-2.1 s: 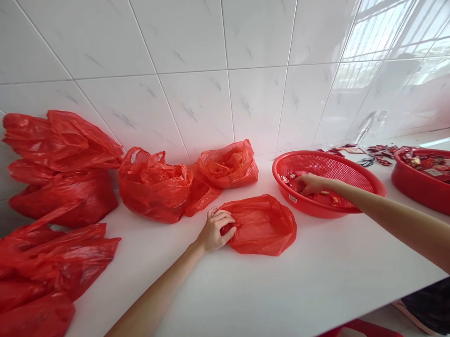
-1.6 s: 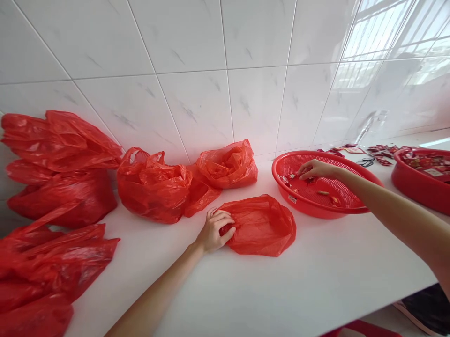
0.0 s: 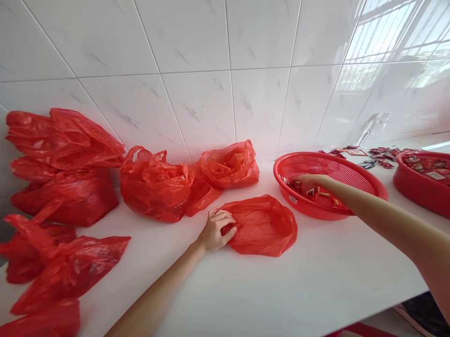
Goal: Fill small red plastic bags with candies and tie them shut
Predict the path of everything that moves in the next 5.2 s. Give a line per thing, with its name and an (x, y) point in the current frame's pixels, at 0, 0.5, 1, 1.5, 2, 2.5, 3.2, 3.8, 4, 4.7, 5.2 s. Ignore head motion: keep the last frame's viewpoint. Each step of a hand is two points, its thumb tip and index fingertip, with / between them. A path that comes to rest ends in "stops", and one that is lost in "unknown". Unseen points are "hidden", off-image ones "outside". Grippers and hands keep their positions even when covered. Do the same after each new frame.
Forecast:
small red plastic bag: (259, 226) (259, 226) (259, 226) (263, 234) (264, 237) (264, 236) (264, 236) (262, 235) (261, 235) (256, 231) (256, 231)
handful of wrapped candies: (307, 190) (312, 192) (313, 177) (263, 200) (250, 228) (249, 228) (251, 228) (256, 234) stops
red candy with white label: hidden hidden hidden hidden hidden hidden hidden hidden (243, 225) (250, 222) (253, 222)
left hand: (235, 228)/(236, 226) (235, 227)/(236, 226) (235, 227)/(236, 226) (236, 233)/(239, 228) (236, 233)/(239, 228) (242, 234)/(240, 227) (238, 224)/(242, 228) (237, 224)/(241, 225) (241, 228)/(243, 225) (249, 230)/(250, 216) (245, 220)/(254, 230)
right hand: (301, 198)/(291, 190) (308, 200)/(301, 196) (312, 181)/(302, 175) (259, 209)/(253, 199) (244, 217)/(247, 216) (253, 222)/(252, 218) (256, 219)/(254, 210) (256, 228)/(252, 222) (255, 225)/(252, 221) (256, 215)/(252, 216) (257, 211)/(262, 223)

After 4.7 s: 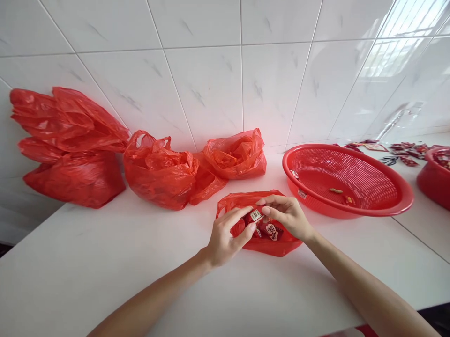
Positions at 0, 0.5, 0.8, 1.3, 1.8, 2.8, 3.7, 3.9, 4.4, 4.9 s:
small red plastic bag: (262, 225) (262, 225) (262, 225) (262, 225) (262, 225) (262, 225) (249, 210) (247, 208) (252, 220) (259, 212)
handful of wrapped candies: (266, 230) (266, 230) (266, 230) (266, 230) (266, 230) (266, 230) (247, 218) (248, 224) (224, 260) hidden
red candy with white label: (255, 215) (258, 216) (258, 215) (257, 209) (257, 211) (248, 225) hidden hidden hidden hidden
left hand: (253, 223)/(256, 209) (250, 213)/(259, 224) (251, 212)/(255, 233) (254, 214)/(254, 231) (255, 218)/(250, 236) (238, 207)/(242, 205) (208, 200)/(215, 187) (206, 189)/(212, 180) (253, 176)/(257, 163) (260, 148)/(266, 151)
right hand: (262, 209)/(257, 209) (263, 205)/(268, 217) (263, 202)/(271, 217) (262, 200)/(270, 215) (263, 200)/(277, 215) (259, 205)/(267, 216) (281, 206)/(283, 210) (277, 197)/(280, 198) (268, 174)/(269, 173) (275, 162)/(277, 163)

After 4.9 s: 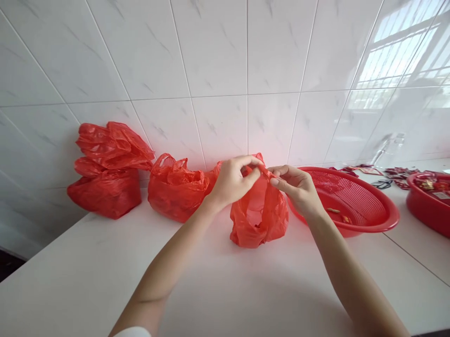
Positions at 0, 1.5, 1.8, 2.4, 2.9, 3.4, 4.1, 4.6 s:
small red plastic bag: (259, 212) (265, 205) (263, 196) (248, 195) (254, 201) (268, 189) (267, 199) (269, 200)
left hand: (261, 169)/(265, 171) (267, 184)/(263, 183) (263, 184)/(259, 192) (249, 176)/(246, 183) (255, 181)/(252, 186) (224, 164)/(221, 159) (233, 180)/(237, 165) unknown
right hand: (271, 179)/(273, 180) (283, 168)/(287, 173) (284, 167)/(287, 173) (283, 172)/(284, 177) (273, 189)/(272, 187) unknown

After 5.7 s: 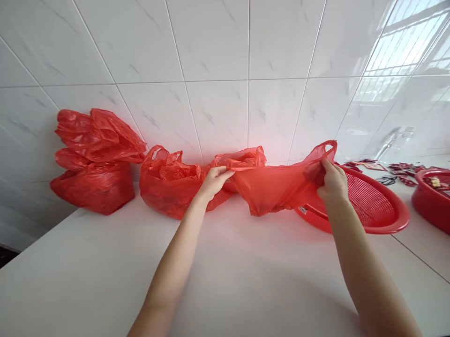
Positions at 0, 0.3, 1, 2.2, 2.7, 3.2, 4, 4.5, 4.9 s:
small red plastic bag: (277, 187) (272, 191) (275, 199) (256, 227) (254, 228) (254, 238) (266, 209) (265, 212) (262, 215)
left hand: (241, 170)/(241, 173) (226, 170)/(225, 176) (243, 183)/(238, 175) (260, 172)/(259, 176) (239, 164)/(233, 160) (256, 185)/(245, 181) (261, 193)/(263, 190) (262, 191)/(260, 180) (270, 193)/(273, 185)
right hand: (317, 151)/(320, 164) (317, 152)/(321, 164) (304, 153)/(304, 162) (257, 194)/(262, 200) (270, 176)/(270, 192) (245, 219)/(261, 223) (264, 170)/(260, 178) (262, 176)/(259, 185) (266, 173)/(263, 182)

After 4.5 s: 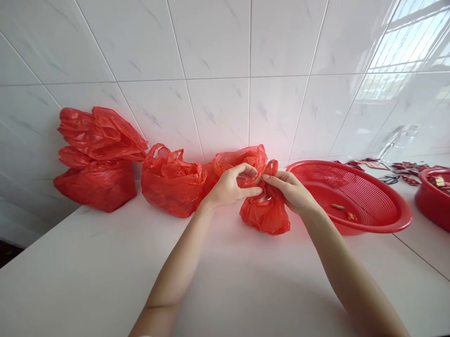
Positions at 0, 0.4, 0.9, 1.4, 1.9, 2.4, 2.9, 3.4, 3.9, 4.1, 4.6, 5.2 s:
small red plastic bag: (266, 210) (262, 213) (259, 199) (253, 199) (253, 199) (265, 207) (263, 211) (243, 193) (242, 193) (241, 196) (250, 199) (253, 199)
left hand: (263, 190)/(260, 178) (270, 191)/(273, 184) (257, 168)/(255, 176) (234, 168)/(229, 172) (235, 158)/(233, 163) (269, 189)/(264, 160) (271, 183)/(269, 189) (244, 161)/(237, 176) (242, 157)/(236, 173) (240, 156)/(232, 173) (258, 164)/(252, 179) (255, 163)/(247, 180)
right hand: (262, 174)/(260, 183) (266, 171)/(264, 180) (263, 176)/(253, 171) (268, 198)/(257, 200) (267, 179)/(265, 188) (260, 177)/(260, 181) (263, 183)/(264, 176) (262, 198)/(271, 200) (254, 200)/(249, 200) (254, 202)/(251, 205) (244, 202)/(241, 194) (252, 201)/(253, 201)

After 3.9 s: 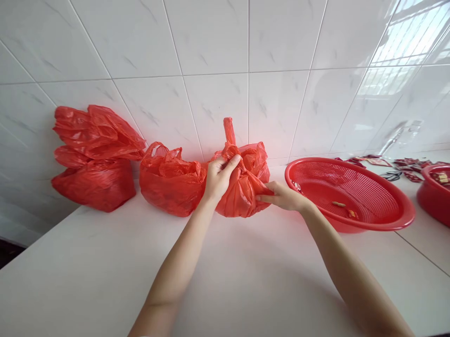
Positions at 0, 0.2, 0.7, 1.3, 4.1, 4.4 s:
small red plastic bag: (241, 192) (241, 194) (250, 198) (253, 198) outside outside
left hand: (242, 154)/(235, 172) (239, 154)/(231, 172) (257, 162)/(252, 178) (255, 161)/(247, 179) (92, 179)/(70, 166) (243, 160)/(245, 157)
right hand: (254, 198)/(249, 198) (253, 200)/(251, 204) (243, 201)/(241, 193) (252, 200)/(253, 199) (310, 190)/(303, 188) (299, 193)/(292, 190)

